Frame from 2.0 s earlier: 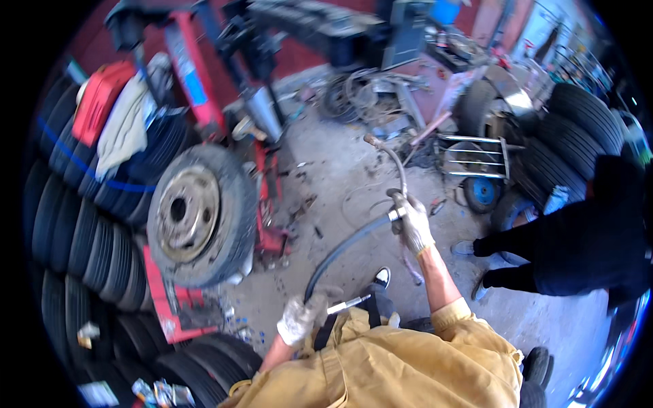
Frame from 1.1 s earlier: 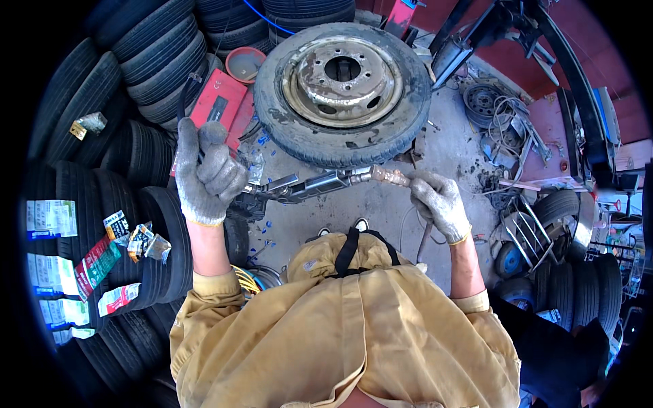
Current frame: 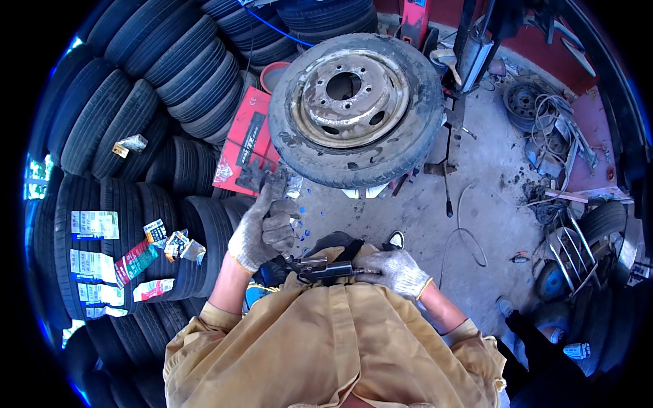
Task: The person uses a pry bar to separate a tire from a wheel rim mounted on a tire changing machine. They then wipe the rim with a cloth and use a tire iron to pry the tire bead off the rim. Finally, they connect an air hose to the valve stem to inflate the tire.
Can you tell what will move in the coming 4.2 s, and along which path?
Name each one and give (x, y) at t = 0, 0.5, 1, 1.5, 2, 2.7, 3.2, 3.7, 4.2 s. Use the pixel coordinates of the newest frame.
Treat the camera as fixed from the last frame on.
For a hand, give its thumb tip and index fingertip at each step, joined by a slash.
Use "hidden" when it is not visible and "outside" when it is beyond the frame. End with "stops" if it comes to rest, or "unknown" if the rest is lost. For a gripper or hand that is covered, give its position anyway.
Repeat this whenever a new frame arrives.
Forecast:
tire inflator gauge with short black hose: (314, 271) (265, 256) (227, 254) (225, 252) (232, 249) (226, 245) (226, 246) (227, 249) (225, 234)
air supply hose with quick coupler: (367, 270) (313, 258) (260, 258) (252, 259) (259, 257) (253, 254) (253, 256) (258, 260) (265, 248)
left hand: (265, 186)/(296, 206) (232, 245)/(248, 236) (215, 238)/(226, 242) (216, 233)/(225, 239) (226, 229)/(237, 235) (221, 224)/(231, 229) (222, 227)/(231, 232) (221, 227)/(229, 232) (212, 211)/(221, 214)
right hand: (361, 278)/(359, 262) (313, 266)/(310, 252) (264, 268)/(261, 255) (255, 268)/(254, 257) (261, 269)/(258, 248) (256, 264)/(254, 249) (255, 268)/(253, 253) (259, 270)/(257, 258) (258, 258)/(263, 242)

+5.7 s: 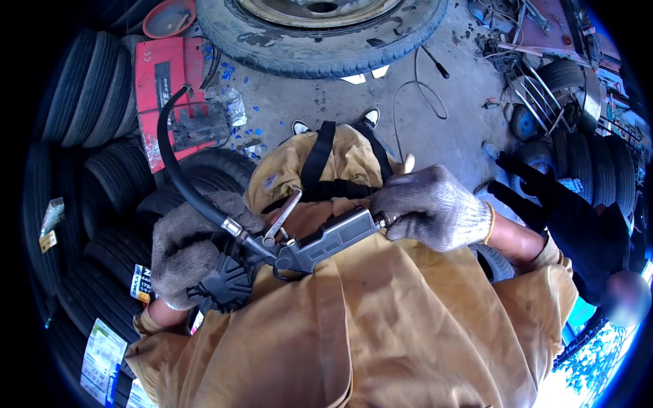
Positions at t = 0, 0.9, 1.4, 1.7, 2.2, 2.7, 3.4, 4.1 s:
tire inflator gauge with short black hose: (291, 253) (272, 156) (329, 108) (375, 39) (376, 19) (312, 57) (295, 45) (289, 40)
air supply hose with quick coupler: (389, 217) (426, 126) (446, 80) (461, 40) (443, 36) (382, 91) (361, 108) (355, 111)
left hand: (201, 254)/(233, 217) (200, 153)/(239, 114) outside outside outside outside outside outside
right hand: (387, 235)/(378, 207) (302, 156)/(273, 102) (366, 103)/(333, 68) (401, 49)/(378, 17) (393, 35)/(371, 11) (442, 25)/(438, 26) (377, 22)/(378, 27) (376, 10)/(376, 15)

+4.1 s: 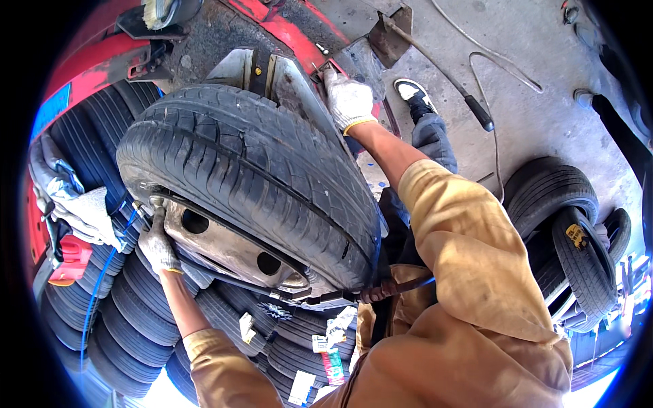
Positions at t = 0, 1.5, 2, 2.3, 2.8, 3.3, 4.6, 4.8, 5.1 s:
tire inflator gauge with short black hose: (296, 301) (303, 298) (301, 298) (301, 298) (302, 297) (299, 296) (319, 274) (320, 272) (325, 271)
small red-handled valve core tool: hidden hidden hidden hidden hidden hidden (148, 191) (150, 179) (154, 164)
left hand: (158, 207)/(162, 207) (161, 203)/(165, 204) (159, 207)/(164, 208) (159, 205)/(163, 204) (160, 206)/(164, 206) (159, 203)/(163, 203) (162, 195)/(170, 175) (164, 187)/(173, 168) (166, 182)/(173, 162)
right hand: (323, 83)/(333, 80) (345, 100)/(347, 93) (356, 115)/(352, 104) (344, 97)/(349, 93) (340, 98)/(346, 95) (337, 97)/(342, 94) (154, 201)/(149, 183) (158, 190)/(153, 171) (163, 176)/(159, 156)

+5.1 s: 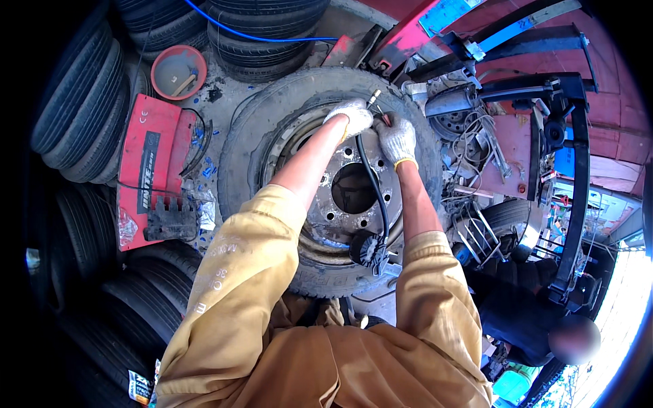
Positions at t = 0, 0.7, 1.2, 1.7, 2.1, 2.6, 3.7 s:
small red-handled valve core tool: (385, 117) (381, 117) (382, 117) (388, 117) (394, 121) (391, 131) (379, 119)
right hand: (374, 121)/(382, 118) (371, 122)/(381, 118) (372, 120)/(380, 117) (374, 122)/(381, 121) (392, 126)/(392, 115) (392, 136)/(395, 125) (384, 125)/(389, 123)

